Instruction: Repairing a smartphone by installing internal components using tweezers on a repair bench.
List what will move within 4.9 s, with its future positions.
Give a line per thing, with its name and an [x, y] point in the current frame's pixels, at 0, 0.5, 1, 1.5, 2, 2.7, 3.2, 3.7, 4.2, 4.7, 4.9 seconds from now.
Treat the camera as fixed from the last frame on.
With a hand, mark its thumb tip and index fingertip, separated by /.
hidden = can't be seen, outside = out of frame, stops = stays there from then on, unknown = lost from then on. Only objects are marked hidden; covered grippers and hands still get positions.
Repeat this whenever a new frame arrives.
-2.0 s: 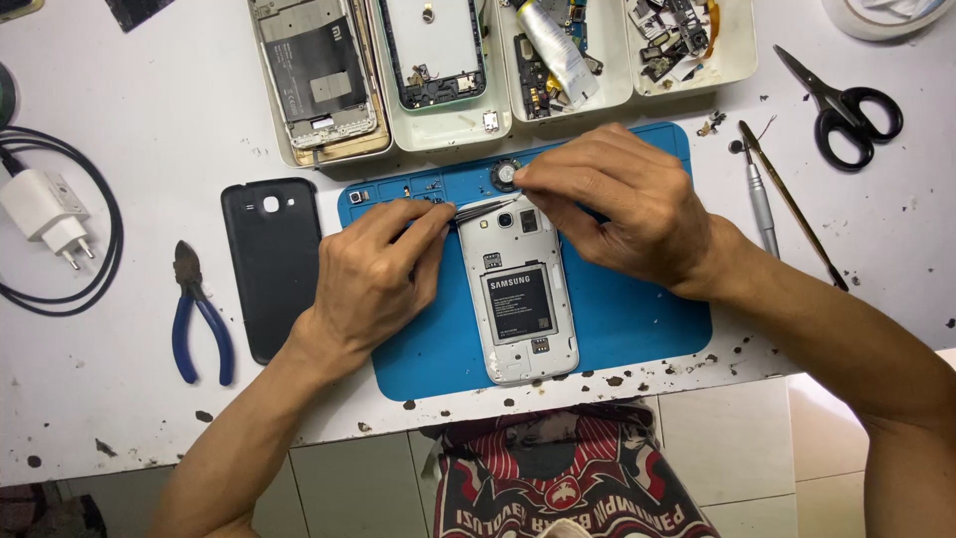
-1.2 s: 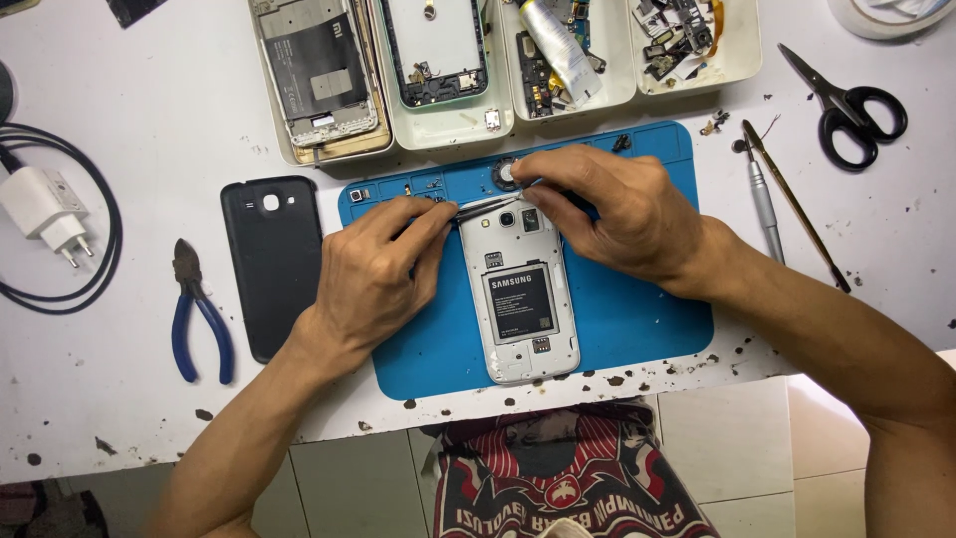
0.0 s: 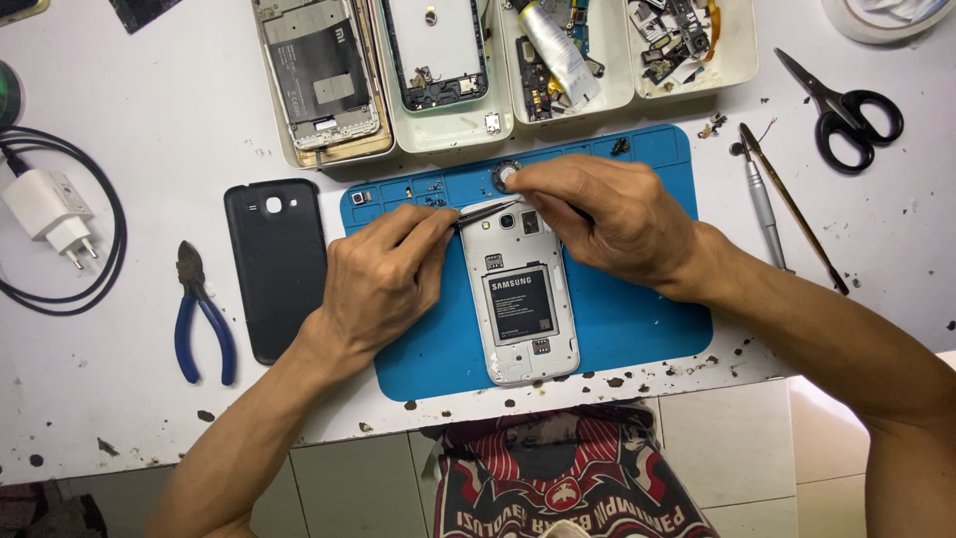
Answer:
black precision screwdriver: [575, 209] [574, 210] [571, 202] [571, 211] [543, 199] [543, 189] [543, 191] [541, 203] [549, 189] stops
right hand: [527, 203]/[516, 179] [529, 201]/[515, 180] [526, 194]/[512, 176] [523, 202]/[499, 181] [516, 193]/[491, 177] [521, 169]/[498, 160] [513, 187]/[490, 173] [512, 199]/[487, 186] [521, 194]/[501, 160] [540, 183]/[503, 158] [541, 175]/[498, 162]

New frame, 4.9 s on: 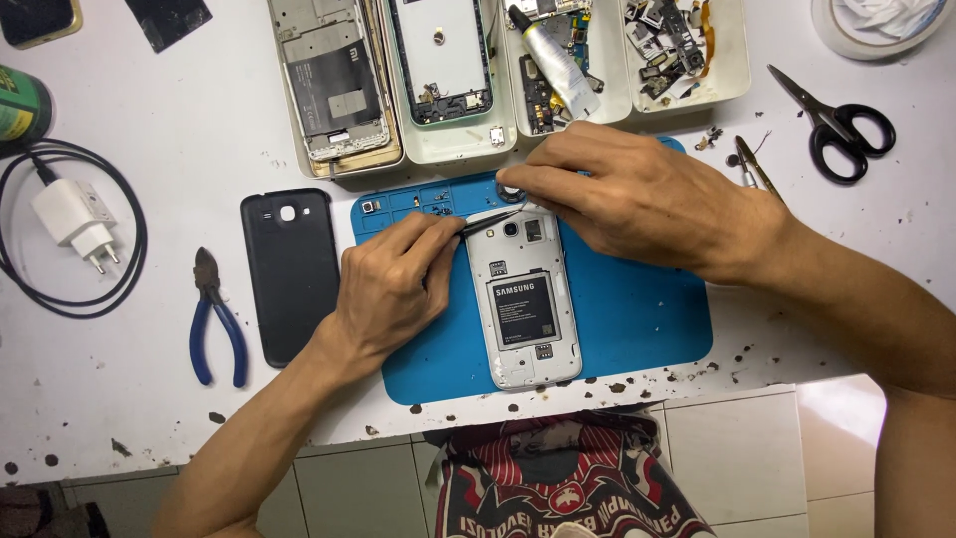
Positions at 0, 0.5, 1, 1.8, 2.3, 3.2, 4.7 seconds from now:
black precision screwdriver: [550, 197] [549, 197] [549, 201] [555, 197] [555, 200] [580, 171] [572, 176]
right hand: [544, 185]/[504, 172] [522, 200]/[504, 171] [529, 207]/[498, 177] [537, 204]/[504, 166] [541, 200]/[504, 179] [536, 196]/[508, 164] [531, 221]/[500, 185]

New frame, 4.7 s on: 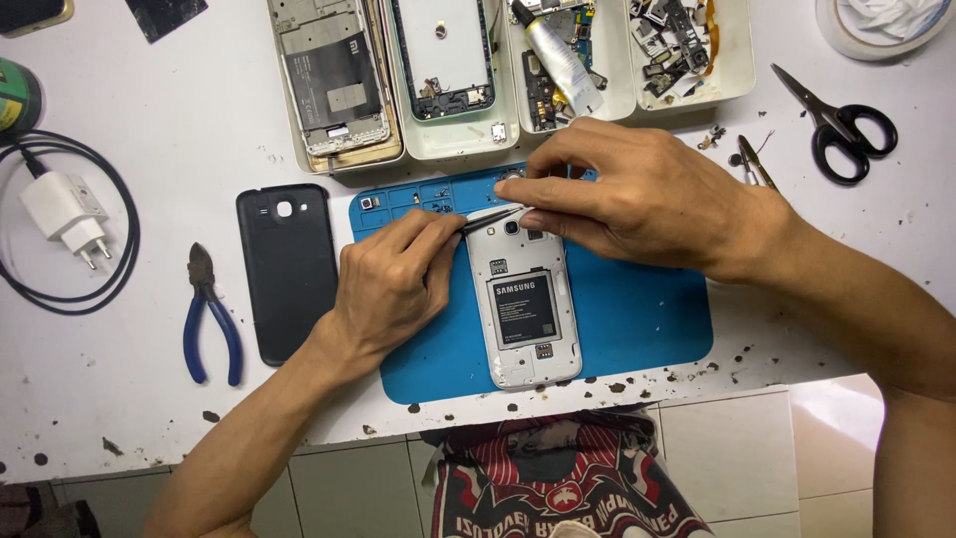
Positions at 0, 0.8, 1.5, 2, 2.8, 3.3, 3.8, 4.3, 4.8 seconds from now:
right hand: [533, 219]/[502, 181] [539, 212]/[495, 187] [545, 194]/[501, 180] [536, 217]/[499, 182] [544, 204]/[505, 178] [553, 193]/[506, 179] [546, 195]/[505, 177] [542, 206]/[507, 187] [548, 203]/[507, 185]

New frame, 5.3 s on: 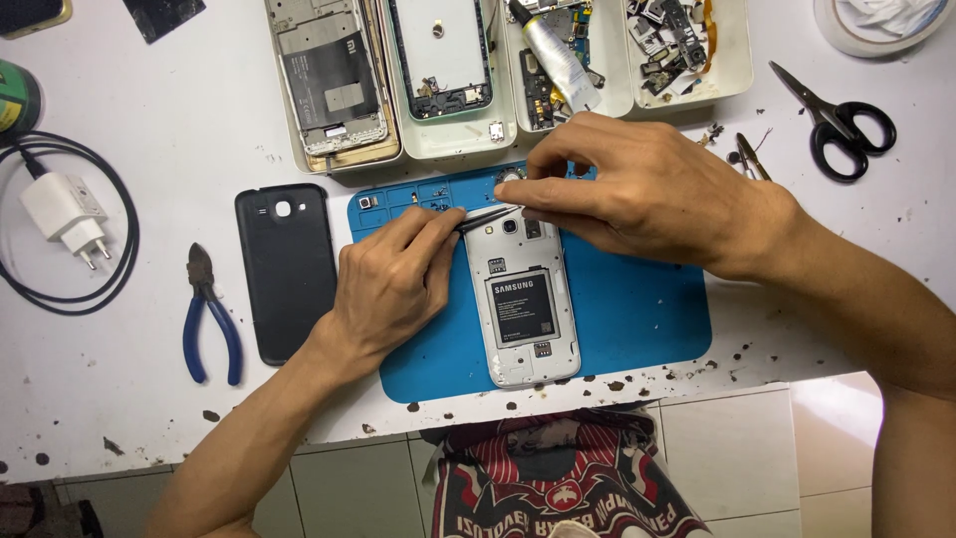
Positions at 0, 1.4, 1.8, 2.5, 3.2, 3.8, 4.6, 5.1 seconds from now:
black precision screwdriver: [578, 170] [573, 174] [573, 175] [586, 158] [589, 172] [592, 188] [614, 166] [609, 197]
right hand: [542, 206]/[501, 184] [544, 196]/[501, 182] [543, 199]/[501, 183] [590, 159]/[589, 144] [584, 182]/[573, 160] [575, 196]/[568, 180] [614, 168]/[613, 154] [586, 213]/[593, 197]

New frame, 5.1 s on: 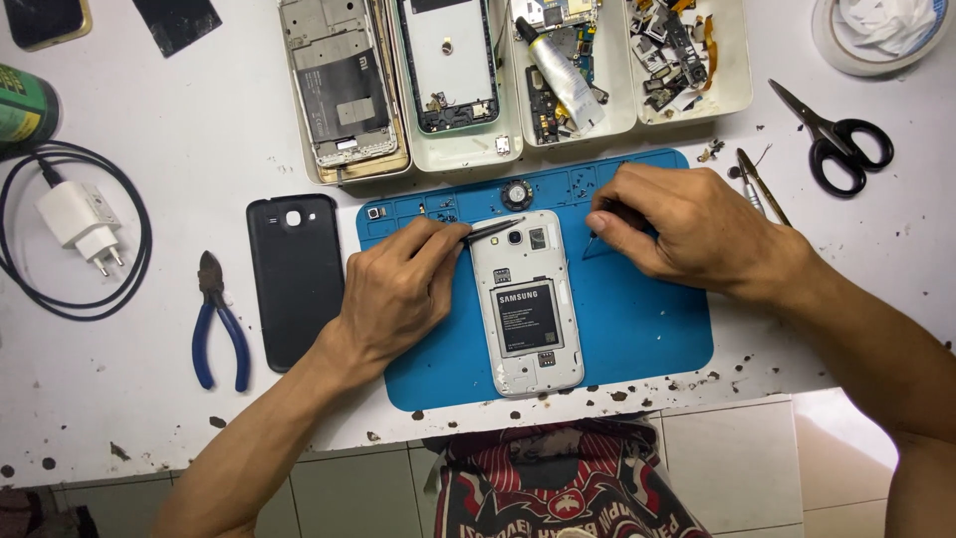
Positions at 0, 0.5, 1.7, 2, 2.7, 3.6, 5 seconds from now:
black metal tweezers: [480, 233] [414, 224] [362, 215] stops
left hand: [456, 238]/[464, 228] [395, 227]/[401, 218] [328, 218]/[336, 213] [326, 217]/[334, 216] [328, 220]/[336, 217] [330, 220]/[338, 215] [318, 224]/[347, 208]

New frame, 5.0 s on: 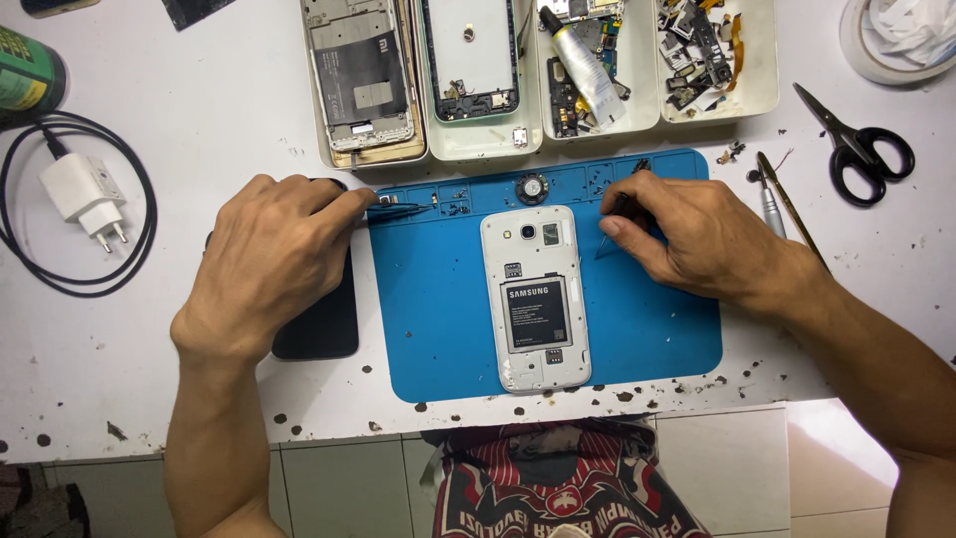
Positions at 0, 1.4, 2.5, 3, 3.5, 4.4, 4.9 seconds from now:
black metal tweezers: [379, 209] [432, 340] [421, 336] [421, 336] hidden hidden hidden
black precision screwdriver: [624, 203] [626, 204] [625, 202] [626, 204] [596, 204] [583, 197] [584, 199]
left hand: [331, 209]/[361, 195] [427, 325]/[423, 313] [425, 309]/[417, 322] [415, 312]/[402, 327] [513, 277]/[510, 227] [529, 248]/[533, 205] [524, 241]/[532, 203]
right hand: [606, 230]/[604, 204] [607, 230]/[605, 204] [607, 230]/[607, 204] [609, 231]/[604, 203] [611, 234]/[585, 207] [596, 201]/[576, 193] [597, 206]/[579, 198]

